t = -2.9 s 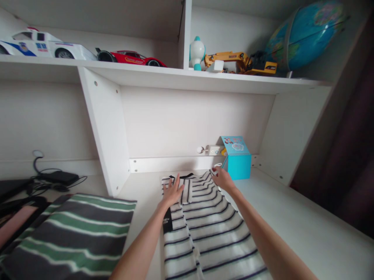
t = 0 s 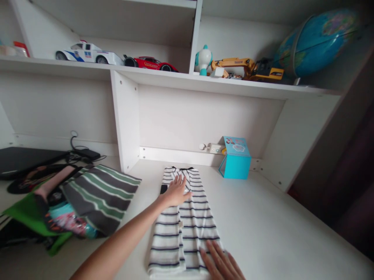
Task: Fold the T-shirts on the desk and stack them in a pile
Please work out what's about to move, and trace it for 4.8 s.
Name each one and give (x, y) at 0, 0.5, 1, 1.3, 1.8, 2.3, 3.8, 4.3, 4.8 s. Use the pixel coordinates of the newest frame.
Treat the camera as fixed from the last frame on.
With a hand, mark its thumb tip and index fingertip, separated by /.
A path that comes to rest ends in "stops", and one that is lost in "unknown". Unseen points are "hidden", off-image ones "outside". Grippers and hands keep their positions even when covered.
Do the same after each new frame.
white T-shirt with thin dark stripes: (184, 218) (188, 213) (193, 207) (191, 199) (190, 200) (200, 160) hidden hidden (289, 227)

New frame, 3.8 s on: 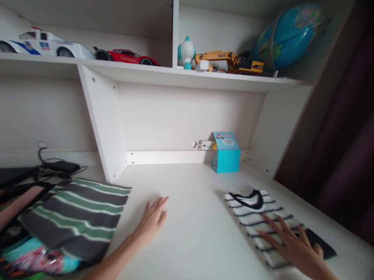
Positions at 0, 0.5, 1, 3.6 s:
green and grey striped T-shirt: (79, 218) (79, 218) (75, 219) (189, 216)
left hand: (164, 212)/(169, 198) (160, 211)/(166, 204) (115, 192)/(122, 192) (157, 261)/(168, 244)

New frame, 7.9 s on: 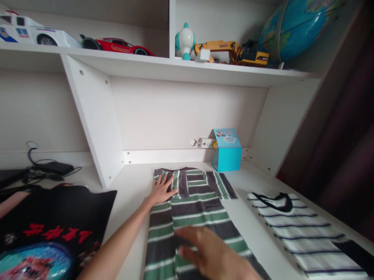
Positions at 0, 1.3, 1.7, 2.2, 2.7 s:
green and grey striped T-shirt: (196, 222) (196, 224) (181, 230) (185, 237) (182, 232)
left hand: (176, 189)/(173, 175) (174, 186)/(174, 176) (162, 174)/(164, 171) (166, 179)/(166, 171) (162, 178)/(165, 175)
right hand: (178, 246)/(171, 229) (220, 176)/(222, 177) (172, 183)/(172, 174) outside/(239, 256) (213, 274)/(201, 265)

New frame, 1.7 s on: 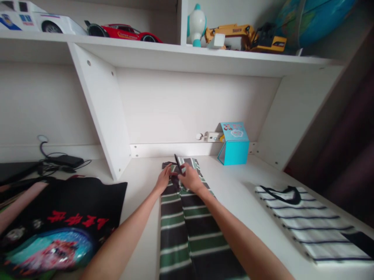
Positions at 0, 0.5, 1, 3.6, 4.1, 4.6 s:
green and grey striped T-shirt: (190, 222) (193, 228) (189, 223) (189, 226) (190, 204) (188, 201)
right hand: (182, 176)/(182, 168) (265, 270)/(250, 246) (229, 261)/(217, 254) unknown

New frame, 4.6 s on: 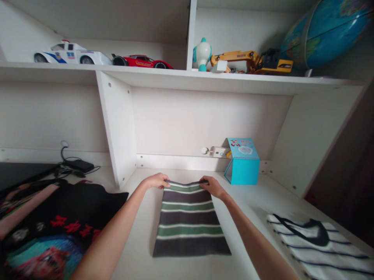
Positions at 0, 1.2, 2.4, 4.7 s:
green and grey striped T-shirt: (190, 219) (205, 233) (209, 263) (337, 279)
black T-shirt with colourful print: (58, 232) (58, 232) (58, 232) (70, 230)
left hand: (170, 186)/(169, 185) (173, 202)/(180, 202) (178, 247)/(179, 233) (116, 201)/(119, 200)
right hand: (202, 184)/(200, 183) (225, 227)/(214, 217) (228, 234)/(231, 233) (248, 231)/(243, 222)

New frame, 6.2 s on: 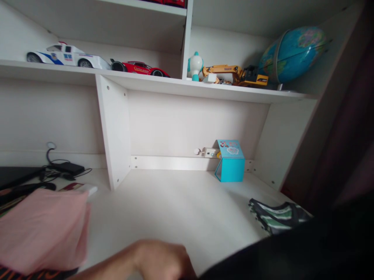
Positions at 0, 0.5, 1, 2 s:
black T-shirt with colourful print: (298, 253) (220, 166) (199, 238) (183, 217)
left hand: outside (150, 163)/(163, 160) (180, 199)/(183, 192) (153, 189)/(149, 182)

